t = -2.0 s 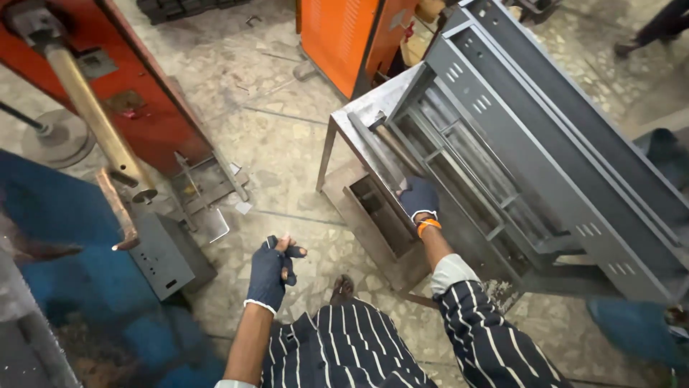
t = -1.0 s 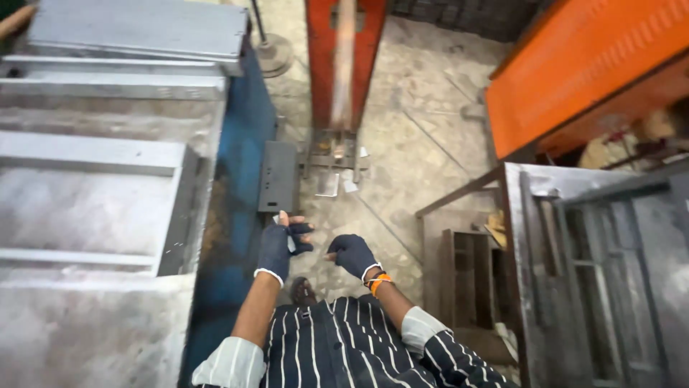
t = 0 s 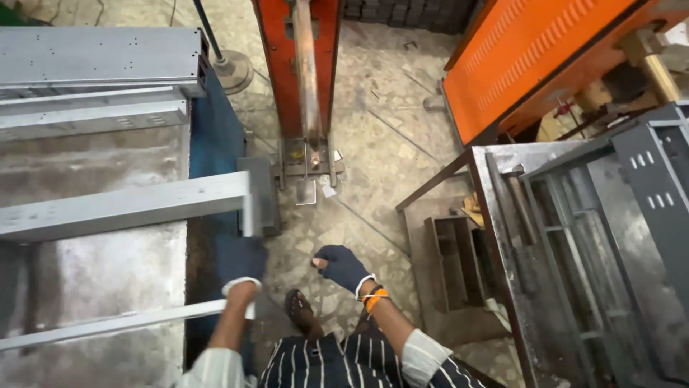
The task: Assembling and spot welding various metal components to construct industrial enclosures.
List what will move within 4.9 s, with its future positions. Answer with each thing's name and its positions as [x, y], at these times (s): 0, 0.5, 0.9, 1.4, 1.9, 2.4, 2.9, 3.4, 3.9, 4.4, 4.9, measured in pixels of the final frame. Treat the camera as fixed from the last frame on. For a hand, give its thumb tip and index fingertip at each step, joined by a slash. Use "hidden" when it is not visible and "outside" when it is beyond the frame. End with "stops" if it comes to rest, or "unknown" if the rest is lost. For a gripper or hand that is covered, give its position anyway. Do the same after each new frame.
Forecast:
grey sheet-metal enclosure frame: [124, 253] [383, 281] [455, 285] [421, 265] [359, 231] [336, 211] [331, 193] [325, 194] [322, 189] [336, 206] [347, 216]
small flat metal strip: hidden hidden [393, 292] [361, 297] [350, 274] [273, 182] [293, 160] [299, 148] [294, 152] stops
left hand: [260, 246]/[258, 247] [464, 259]/[466, 268] [394, 267]/[407, 277] [347, 271]/[374, 276] [350, 252]/[372, 270] [279, 192]/[280, 183] [305, 162]/[303, 147] [319, 154]/[317, 134] [314, 155]/[310, 136] [315, 155]/[312, 142] [315, 159]/[312, 144]
right hand: [315, 259]/[315, 261] [426, 226]/[406, 220] [419, 243]/[400, 223] [387, 222]/[365, 207] [361, 204]/[370, 153] [345, 234]/[355, 169] [345, 227]/[351, 163] [341, 225]/[349, 159] [342, 225]/[345, 157] [349, 227]/[352, 163] [354, 235]/[351, 164]

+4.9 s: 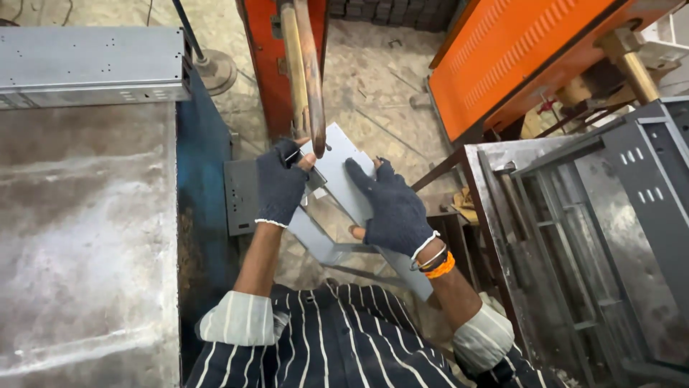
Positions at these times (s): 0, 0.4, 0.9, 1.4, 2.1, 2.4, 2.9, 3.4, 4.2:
grey sheet-metal enclosure frame: [353, 213] [350, 203] [348, 199] [356, 197] [357, 200] [356, 199] [357, 200] stops
small flat metal strip: [293, 154] [291, 154] [292, 150] [285, 157] [294, 162] [294, 163] [302, 172] stops
left hand: [312, 156]/[308, 141] [309, 154]/[299, 133] [306, 165]/[305, 139] [323, 181]/[298, 143] [331, 188]/[301, 144] stops
right hand: [355, 233]/[350, 160] [352, 228]/[347, 156] [348, 219]/[350, 154] [346, 218]/[349, 156] [352, 218]/[352, 161] [347, 219]/[352, 160] [349, 218]/[353, 159] [349, 226]/[353, 163] [350, 226]/[353, 163]

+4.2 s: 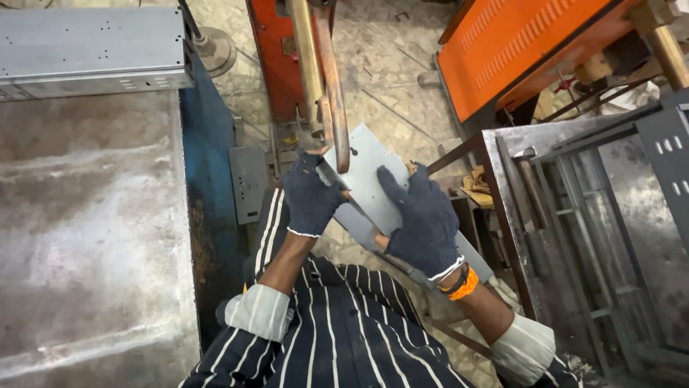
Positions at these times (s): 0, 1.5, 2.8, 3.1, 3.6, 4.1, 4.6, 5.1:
grey sheet-metal enclosure frame: [385, 210] [371, 207] [395, 197] [384, 212] [371, 214] [401, 243] [413, 291] [479, 284]
small flat metal strip: [325, 175] [314, 168] [330, 188] [326, 184] [327, 168] [344, 173] [364, 200] [381, 223]
left hand: [354, 192]/[326, 152] [338, 180]/[316, 143] [358, 196]/[324, 152] [353, 202]/[325, 158] [349, 199]/[329, 154] [335, 208]/[338, 181] [335, 243]/[346, 224] [371, 237]/[368, 235]
right hand: [377, 234]/[382, 169] [360, 227]/[372, 165] [395, 231]/[384, 168] [382, 242]/[384, 178] [359, 226]/[395, 161] [361, 245]/[409, 183] [377, 295]/[414, 236] [438, 271]/[486, 226]

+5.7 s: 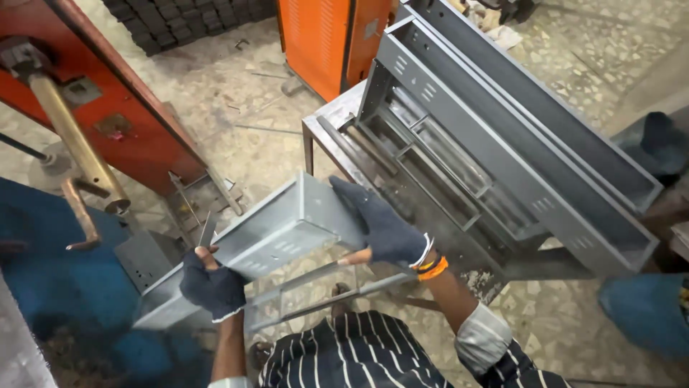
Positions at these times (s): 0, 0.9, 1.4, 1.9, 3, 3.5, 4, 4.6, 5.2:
grey sheet-metal enclosure frame: [264, 259] [229, 286] [219, 291] [201, 306] [170, 340] [173, 330] [183, 329] [210, 315] [179, 315]
small flat metal strip: [208, 231] [163, 277] [162, 268] [163, 258] [146, 283] [145, 287] [147, 291] [155, 299] [195, 259]
hammer: [368, 147] [359, 130] [353, 114] [309, 217] [259, 234] [259, 224] [287, 229] [337, 124] [345, 138]
left hand: [197, 246]/[212, 249] [164, 300]/[175, 303] [166, 293]/[173, 291] [158, 278]/[164, 282] [142, 304]/[148, 309] [136, 307]/[149, 312] [137, 311]/[151, 315] [145, 319]/[156, 321] [190, 283]/[186, 285]
right hand: [342, 262]/[335, 180] [362, 143]/[365, 142] [354, 124]/[363, 115] [307, 215]/[313, 199] [256, 252]/[278, 235] [255, 223]/[286, 251] [285, 231]/[312, 249] [340, 153]/[348, 136] [228, 313]/[229, 301]

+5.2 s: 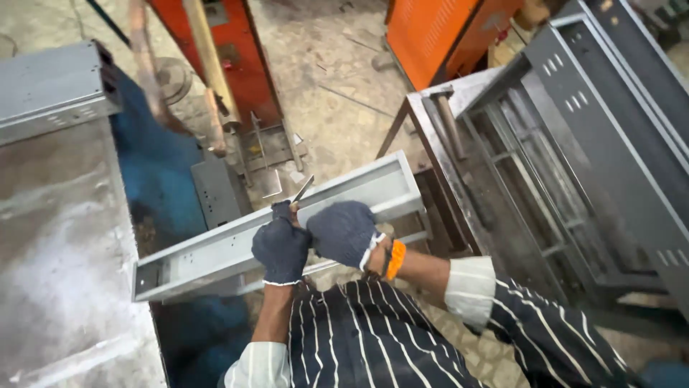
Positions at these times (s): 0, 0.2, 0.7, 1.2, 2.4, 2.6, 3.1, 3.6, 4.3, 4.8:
grey sheet-metal enclosure frame: [280, 235] [284, 228] [288, 235] [278, 221] [210, 258] [189, 247] [192, 214] [183, 210] [191, 212] [193, 214]
small flat metal strip: [303, 191] [290, 205] [322, 200] hidden [174, 197] [160, 181] [155, 148] [158, 160] [261, 135] [247, 130]
left hand: [294, 210]/[289, 212] [282, 227]/[278, 220] [314, 218]/[308, 205] [121, 273]/[129, 261] [152, 207]/[172, 228] [139, 189]/[158, 210] [135, 156]/[156, 177] [138, 174]/[157, 190] [174, 169]/[158, 152] [184, 165]/[175, 143]
right hand: [321, 248]/[324, 237] [321, 237]/[325, 231] [320, 246]/[320, 237] [304, 233]/[316, 221] [243, 236]/[252, 174] [221, 227]/[241, 149] [218, 179]/[236, 114] [217, 187]/[227, 124] [274, 142]/[271, 135] [264, 140]/[251, 124]

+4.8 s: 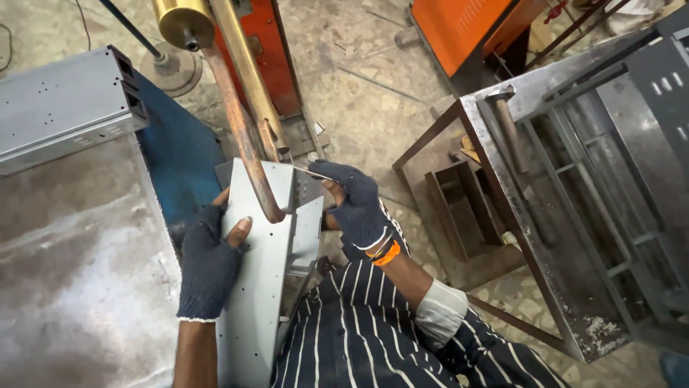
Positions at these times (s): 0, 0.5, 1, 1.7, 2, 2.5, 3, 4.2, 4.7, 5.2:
grey sheet-metal enclosure frame: [262, 275] [261, 271] [260, 273] [252, 274] [252, 281] [256, 285] [257, 284] [252, 288] [244, 279] [247, 272]
small flat metal strip: [312, 174] [303, 171] [298, 171] [296, 174] [295, 179] [293, 187] [302, 191] [297, 201] hidden hidden
left hand: [248, 221]/[233, 192] [248, 219]/[235, 193] [247, 220]/[236, 192] [243, 220]/[235, 192] [240, 227]/[232, 199] [241, 232]/[234, 209] [241, 235]/[230, 212] [240, 234]/[227, 210] [236, 231]/[231, 205] [238, 216]/[233, 197]
right hand: [330, 184]/[317, 168] [298, 167]/[291, 161] [297, 216]/[288, 162] [280, 219]/[293, 168] [278, 228]/[296, 175] [290, 235]/[291, 181] [300, 198]/[291, 186] [279, 235]/[295, 181] [283, 233]/[297, 185] [288, 216]/[296, 176]

